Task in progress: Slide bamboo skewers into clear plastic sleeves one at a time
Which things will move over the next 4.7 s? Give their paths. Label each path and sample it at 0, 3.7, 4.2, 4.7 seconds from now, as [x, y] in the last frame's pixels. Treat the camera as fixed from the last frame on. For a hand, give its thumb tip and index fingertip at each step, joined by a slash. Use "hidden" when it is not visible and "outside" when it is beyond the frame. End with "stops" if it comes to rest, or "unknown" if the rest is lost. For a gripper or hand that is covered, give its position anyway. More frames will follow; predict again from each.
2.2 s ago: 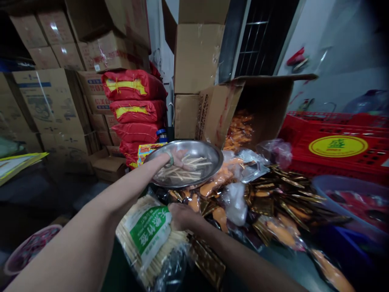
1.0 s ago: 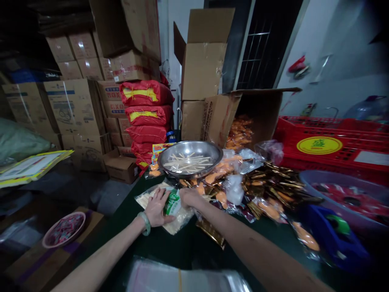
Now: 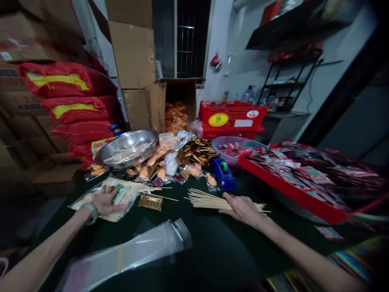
large bundle of bamboo skewers: [224, 204] [227, 216] stops
banded stack of clear plastic sleeves: [128, 255] [144, 254] [148, 249] [152, 249]
left hand: [125, 204]/[121, 187] [118, 257]/[122, 246] [116, 278]/[122, 245] [150, 236]/[158, 224]

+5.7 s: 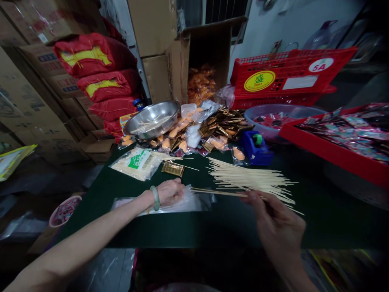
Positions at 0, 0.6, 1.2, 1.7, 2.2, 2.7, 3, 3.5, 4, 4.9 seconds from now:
few bamboo skewers: [228, 193] [206, 190] [231, 182] [208, 215] [175, 224] [179, 233] [202, 212] [173, 228] [200, 237] [184, 246]
clear plastic sleeve: hidden [182, 197] [230, 183] [207, 222] [170, 218] [179, 233] [202, 215] [170, 227] [194, 236] [175, 244]
right hand: [250, 194]/[248, 193] [222, 182]/[222, 188] [253, 169]/[258, 174] [219, 186]/[214, 195] [200, 175]/[188, 150] [209, 178]/[199, 179] [221, 183]/[211, 191] [303, 218]/[299, 237] [223, 228]/[219, 191] [214, 201]/[203, 202]

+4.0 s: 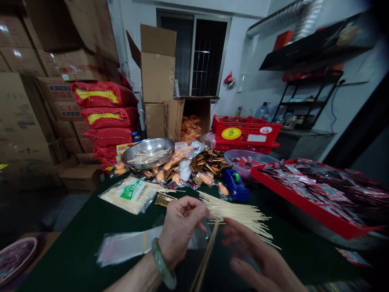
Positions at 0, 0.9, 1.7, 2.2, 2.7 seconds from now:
few bamboo skewers: [207, 256] [194, 267] [182, 272] [174, 246] [157, 153]
clear plastic sleeve: [202, 255] [186, 267] [179, 266] [171, 240] [156, 154]
left hand: [209, 205]/[207, 212] [197, 214]/[197, 220] [202, 220]/[189, 208] [186, 205]/[179, 201] [158, 140]/[157, 141]
right hand: [222, 251]/[216, 219] [213, 226]/[206, 226] [212, 233]/[223, 207] [192, 219]/[192, 237] [238, 219]/[236, 222]

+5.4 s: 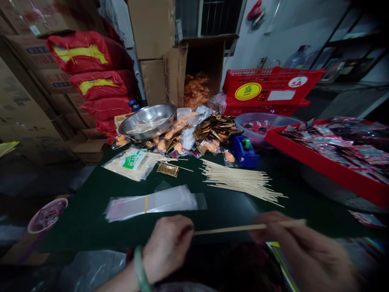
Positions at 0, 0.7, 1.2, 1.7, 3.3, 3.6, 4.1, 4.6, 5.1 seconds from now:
few bamboo skewers: [249, 228] [250, 202] [260, 202] [218, 193] [227, 205] [220, 197] [180, 192] [201, 177] [179, 191]
clear plastic sleeve: hidden hidden hidden hidden [178, 201] [177, 199] [174, 196] [191, 183] [180, 193]
left hand: [190, 228]/[193, 235] [190, 202]/[203, 196] [181, 191]/[184, 194] unknown

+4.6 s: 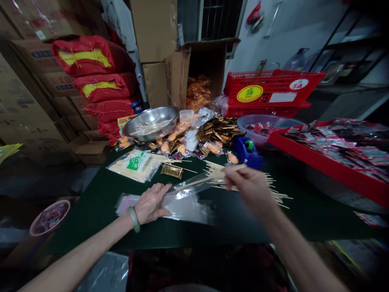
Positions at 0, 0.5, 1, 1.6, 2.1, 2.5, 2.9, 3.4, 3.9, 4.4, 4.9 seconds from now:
few bamboo skewers: [208, 178] [189, 192] [182, 212] [176, 236] [214, 231] [205, 252] [201, 249] [218, 225] [213, 243] [214, 249] [207, 253]
clear plastic sleeve: [198, 184] [190, 194] [185, 211] [172, 236] [215, 231] [207, 253] [211, 247] [220, 226] [217, 244] [216, 250] [207, 253]
left hand: [170, 215]/[172, 187] [215, 164]/[216, 158] [207, 158]/[204, 171] [216, 183]/[215, 197] [226, 182]/[228, 195] [229, 205]/[228, 223] [231, 201]/[237, 211] [224, 172]/[222, 183] [220, 198]/[218, 197] [212, 198]/[213, 201] [208, 197]/[212, 203]
right hand: [223, 172]/[226, 182] [207, 156]/[206, 163] [211, 155]/[206, 157] [263, 169]/[258, 176] [284, 245]/[262, 225] [244, 201]/[229, 199] [295, 195]/[287, 201] [284, 245]/[272, 225] [232, 203]/[229, 198] [233, 202]/[223, 210] [237, 207]/[220, 210]

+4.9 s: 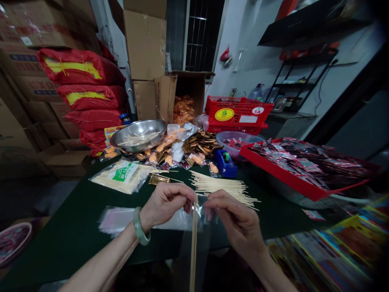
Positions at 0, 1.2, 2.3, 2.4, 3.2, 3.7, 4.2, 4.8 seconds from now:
banded stack of clear plastic sleeves: [146, 220] [146, 220] [146, 220] [146, 220] [146, 220] [146, 220] [153, 220] [138, 203]
few bamboo skewers: [194, 247] [185, 228] hidden hidden hidden hidden hidden hidden
clear plastic sleeve: [194, 247] [186, 228] hidden hidden hidden hidden hidden hidden
few bamboo skewers: hidden hidden [159, 172] [160, 172] [210, 179] [254, 182] [229, 201] [247, 206]
left hand: [194, 198]/[198, 204] [195, 194]/[191, 209] [151, 164]/[155, 162] [150, 167]/[153, 166] [205, 195]/[202, 203] [172, 190]/[173, 189] [152, 228]/[149, 215] [133, 205]/[136, 201]
right hand: [216, 205]/[204, 209] [198, 199]/[198, 213] [163, 173]/[164, 170] [166, 172]/[167, 169] [208, 177]/[208, 179] [248, 179]/[246, 182] [235, 195]/[235, 200] [257, 199]/[256, 200]

